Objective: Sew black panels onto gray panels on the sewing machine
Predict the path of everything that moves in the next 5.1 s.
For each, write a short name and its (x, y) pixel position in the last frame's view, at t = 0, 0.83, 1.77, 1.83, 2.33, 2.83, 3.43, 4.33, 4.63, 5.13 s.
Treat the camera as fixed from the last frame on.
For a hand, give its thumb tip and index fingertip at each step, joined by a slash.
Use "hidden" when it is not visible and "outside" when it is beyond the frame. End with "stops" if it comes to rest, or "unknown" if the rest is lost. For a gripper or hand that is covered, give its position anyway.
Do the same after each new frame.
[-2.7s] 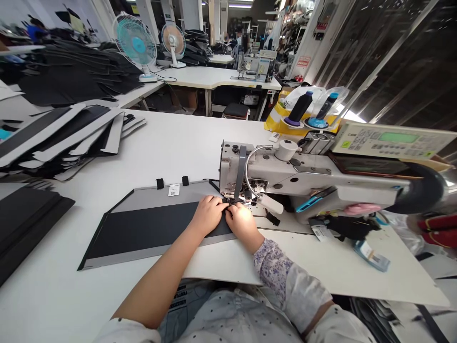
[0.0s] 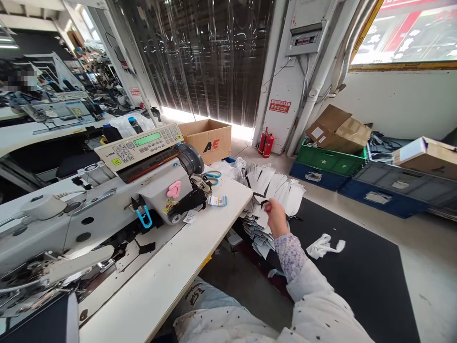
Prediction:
gray and black panel with label and tabs: (43, 324) (43, 324) hidden hidden outside outside outside outside outside outside
long light gray strip: (261, 202) outside outside outside outside outside outside outside outside (62, 337)
right hand: (268, 195)/(268, 204) outside outside outside outside outside outside outside outside outside

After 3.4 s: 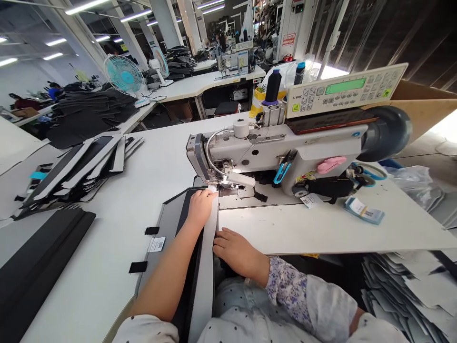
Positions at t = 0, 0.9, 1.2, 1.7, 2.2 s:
gray and black panel with label and tabs: (166, 246) (179, 222) (181, 210) (185, 193) (190, 182)
long light gray strip: (206, 257) (208, 245) (208, 238) (211, 200) (212, 195)
left hand: (208, 201)/(218, 195) (213, 205)/(217, 194) (212, 208)/(216, 199) (211, 205)/(216, 197) (209, 215)/(215, 208)
right hand: (219, 252)/(218, 255) (218, 227)/(218, 231) (218, 228)/(216, 232) (218, 235)/(215, 237) (217, 226)/(214, 227)

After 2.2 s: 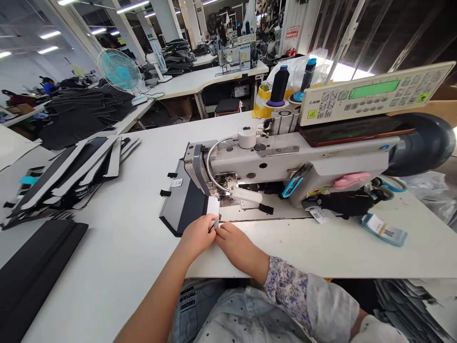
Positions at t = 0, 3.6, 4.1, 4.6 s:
left hand: (210, 229)/(216, 220) outside outside outside

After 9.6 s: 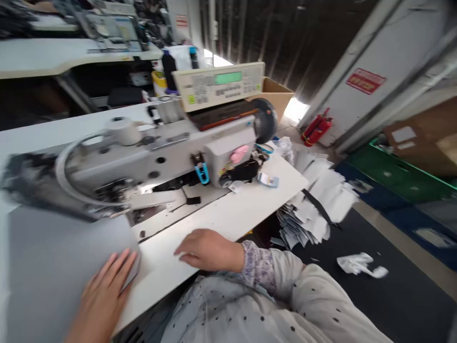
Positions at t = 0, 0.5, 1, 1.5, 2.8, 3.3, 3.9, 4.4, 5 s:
gray panel with cut corners: (57, 267) (71, 256) (69, 253) (68, 232) (59, 211) (52, 215) outside outside outside
small black tab: hidden (138, 287) (143, 279) (142, 248) (137, 226) (137, 222) hidden hidden hidden
left hand: (131, 281)/(144, 255) (131, 294)/(134, 289) (131, 282)/(134, 289) (129, 262)/(140, 253) (122, 233)/(132, 229) (80, 248)/(83, 247) (133, 246)/(139, 231) (131, 244)/(140, 228) (101, 262)/(105, 244)
right hand: (183, 261)/(176, 256) (143, 288)/(146, 282) (153, 268)/(155, 272) (150, 252)/(153, 251) (144, 232)/(140, 224) (141, 231)/(140, 227) (142, 242)/(148, 242) (144, 238)/(152, 243) (139, 244)/(157, 244)

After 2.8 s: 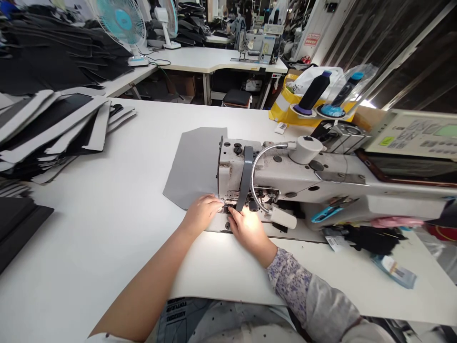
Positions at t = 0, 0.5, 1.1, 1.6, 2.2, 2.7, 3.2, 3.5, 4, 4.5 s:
gray panel with cut corners: (194, 167) (194, 169) (144, 271) (147, 253) (152, 253) (169, 258) (164, 259) (176, 273) (146, 279) (153, 282)
black rectangular panel: (18, 227) (18, 227) (18, 227) (18, 227) (18, 227) outside (3, 294) (85, 253) (152, 233) (176, 227)
left hand: (218, 207)/(223, 208) (195, 201)/(193, 200) (223, 225)/(230, 214) (221, 221)/(231, 212) (202, 221)/(207, 208) outside unknown
right hand: (232, 217)/(229, 207) (232, 216)/(230, 211) (229, 226)/(230, 228) (230, 223)/(233, 230) (227, 226)/(237, 235) (227, 231)/(239, 239) (228, 228)/(239, 238) (231, 224)/(238, 234) (230, 222)/(234, 228) (190, 312)/(178, 298)

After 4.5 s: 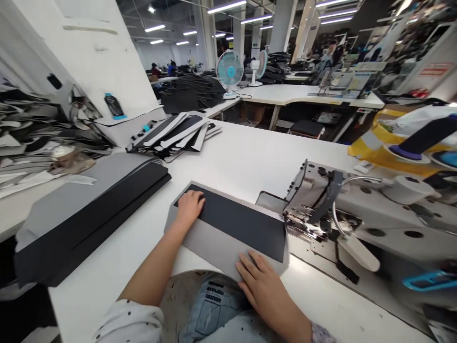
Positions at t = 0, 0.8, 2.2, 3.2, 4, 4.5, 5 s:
gray panel with cut corners: (218, 246) (214, 233) (231, 201) (214, 243) (220, 235) (226, 221) (220, 220)
black rectangular panel: (232, 219) (227, 208) (240, 183) (217, 217) (222, 207) (229, 197) (226, 198)
left hand: (206, 200)/(205, 196) (264, 232)/(267, 215) (275, 210)/(278, 213) (278, 227)/(286, 222) (275, 231)/(288, 230) (275, 217)/(284, 220) (273, 212)/(280, 214)
right hand: (241, 283)/(235, 267) (251, 272)/(247, 260) unknown

